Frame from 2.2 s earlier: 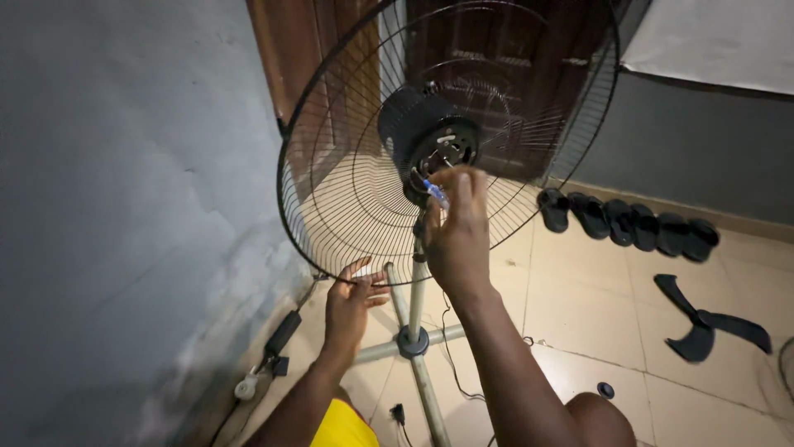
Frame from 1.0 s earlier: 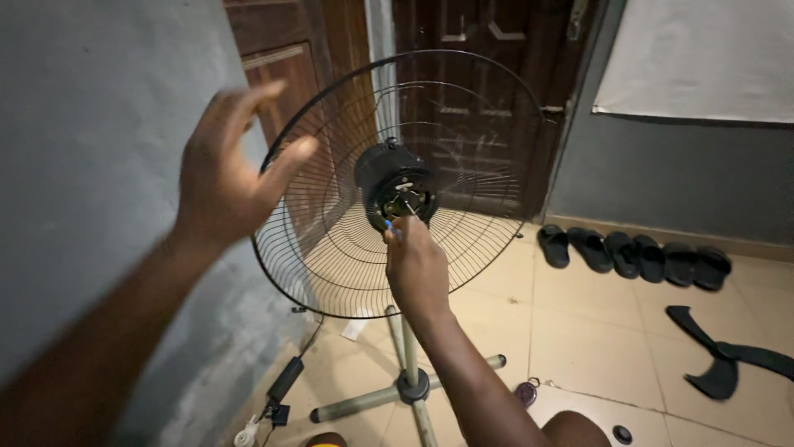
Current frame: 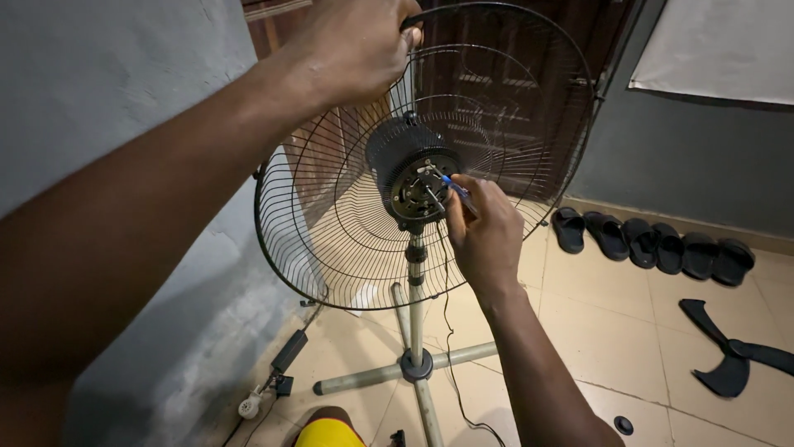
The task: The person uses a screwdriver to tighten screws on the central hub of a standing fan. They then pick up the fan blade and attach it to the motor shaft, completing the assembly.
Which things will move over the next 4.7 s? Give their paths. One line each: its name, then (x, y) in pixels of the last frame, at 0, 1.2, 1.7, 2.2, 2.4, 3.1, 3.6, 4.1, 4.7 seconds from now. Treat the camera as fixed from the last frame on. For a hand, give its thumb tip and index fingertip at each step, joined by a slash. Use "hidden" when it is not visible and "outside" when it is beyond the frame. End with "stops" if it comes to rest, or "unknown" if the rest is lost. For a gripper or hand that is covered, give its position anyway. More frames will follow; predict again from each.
small blue and clear screwdriver: (454, 186) (438, 187) (432, 179) (433, 184) (428, 187) (427, 186) (465, 194) (474, 208) (476, 209)
left hand: (423, 32)/(415, 28) (418, 40)/(412, 42) (406, 44)/(403, 47) (406, 48)/(397, 56) (414, 48)/(397, 57) (414, 50)/(402, 65) (397, 65)/(400, 76) (385, 60)/(370, 76) (391, 60)/(367, 75)
right hand: (450, 194)/(457, 182) (444, 191)/(460, 213) (442, 190)/(461, 188) (449, 197)/(470, 198) (427, 193)/(450, 222) (435, 191)/(455, 217) (464, 199)/(487, 211) (472, 217)/(486, 220) (472, 216)/(487, 219)

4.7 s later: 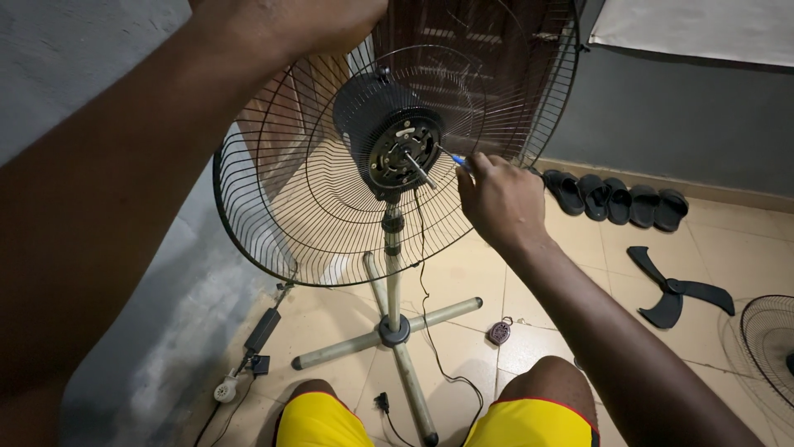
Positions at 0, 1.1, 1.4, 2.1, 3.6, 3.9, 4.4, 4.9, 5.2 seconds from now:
small blue and clear screwdriver: (460, 161) (453, 162) (442, 164) (436, 162) (408, 199) (408, 200) (403, 197) (412, 198) (406, 195)
left hand: outside/(342, 7) (362, 6)/(351, 25) (363, 6)/(367, 17) (368, 8)/(368, 22) outside/(324, 18) (349, 9)/(336, 19) outside outside outside
right hand: (457, 168)/(471, 171) (455, 168)/(473, 172) (443, 164)/(463, 191) (438, 160)/(459, 199) (409, 207)/(425, 220) (407, 209)/(424, 216) (410, 196)/(404, 211) (407, 201)/(421, 197) (408, 190)/(420, 206)

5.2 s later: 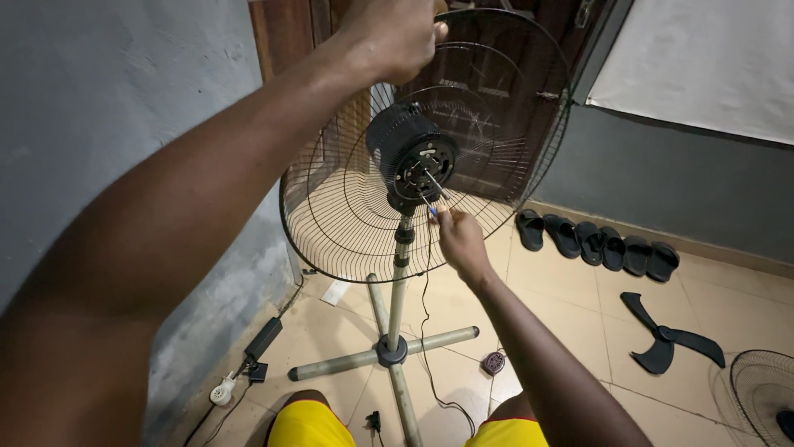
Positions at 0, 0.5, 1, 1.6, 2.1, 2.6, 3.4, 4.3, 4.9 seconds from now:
small blue and clear screwdriver: (433, 211) (436, 208) (433, 214) (449, 222) (421, 203) (421, 205) (422, 208) (413, 208) (410, 210)
left hand: (444, 24)/(434, 24) (449, 28)/(432, 36) (453, 33)/(437, 44) (438, 32)/(436, 44) (434, 35)/(434, 55) (432, 35)/(433, 58) (427, 46)/(433, 56) (438, 44)/(428, 60) (439, 45)/(431, 62)
right hand: (435, 207)/(444, 222) (438, 211)/(450, 229) (434, 217)/(446, 246) (447, 225)/(462, 245) (420, 209)/(426, 199) (422, 213)/(426, 203) (422, 216)/(428, 207) (414, 218)/(431, 233) (413, 212)/(422, 242)

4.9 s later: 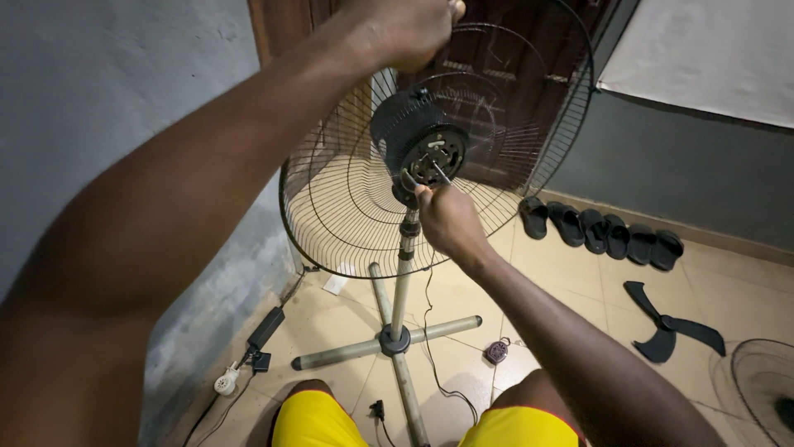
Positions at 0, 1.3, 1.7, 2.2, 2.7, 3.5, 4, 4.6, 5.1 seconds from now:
small blue and clear screwdriver: (416, 185) (453, 198) (549, 261) (586, 283) (564, 278) (591, 227) (626, 184) (668, 151) (691, 189)
right hand: (419, 187)/(426, 218) (446, 209)/(464, 220) (538, 263)/(541, 275) (591, 298)/(581, 283) (563, 283)/(563, 275) (597, 237)/(588, 236) (629, 204)/(619, 207) (671, 170)/(660, 177) (709, 243)/(697, 244)

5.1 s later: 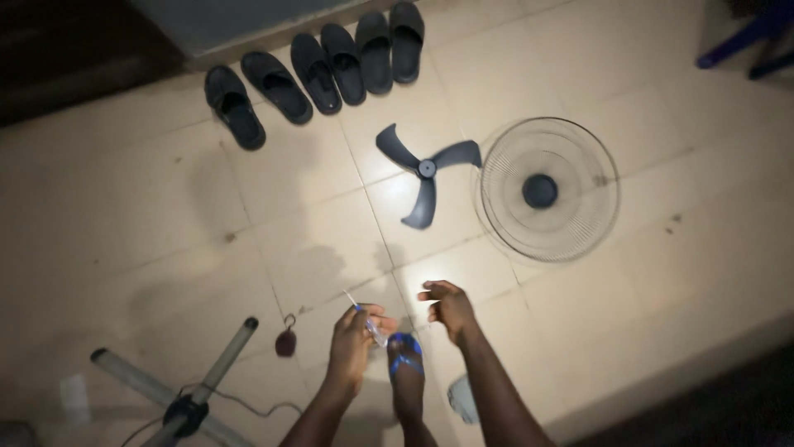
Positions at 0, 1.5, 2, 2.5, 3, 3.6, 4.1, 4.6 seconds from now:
small blue and clear screwdriver: (368, 322) (377, 281) (365, 288) stops
dark three-wing fan blade: (427, 169) (429, 175) (415, 215) (406, 312) (372, 442) outside outside outside
left hand: (366, 306)/(380, 306) (382, 285)/(377, 288) (401, 337)/(399, 339) outside outside unknown
right hand: (434, 287)/(425, 285) (442, 237)/(439, 238) (440, 289)/(447, 296) outside outside unknown

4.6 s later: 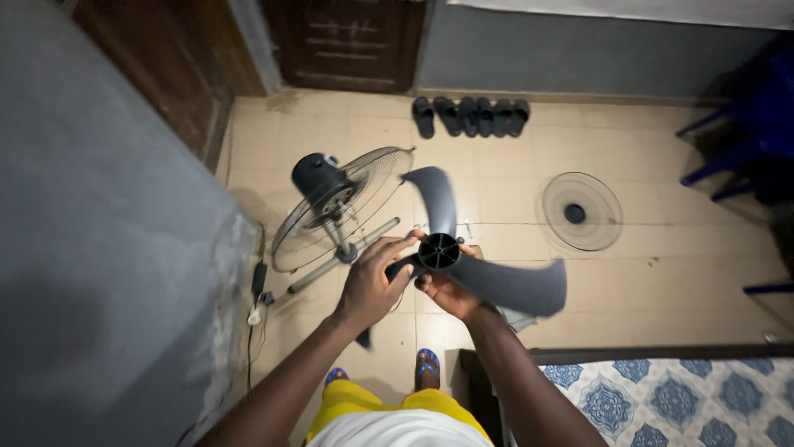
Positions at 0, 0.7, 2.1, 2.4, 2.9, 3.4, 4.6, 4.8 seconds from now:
dark three-wing fan blade: (438, 252) (542, 219) (654, 88) (638, 110) (633, 98) (630, 53) (778, 35) (773, 21)
left hand: (409, 269)/(416, 237) (540, 245)/(546, 213) (671, 100)/(673, 72) (639, 109)/(640, 88) (592, 133)/(585, 100) (584, 107)/(570, 61) (769, 45)/(717, 33) (773, 14)/(715, 13)
right hand: (461, 244)/(422, 237) (569, 208)/(523, 198) (688, 80)/(660, 72) (656, 96)/(623, 95) (656, 102)/(628, 100) outside outside outside

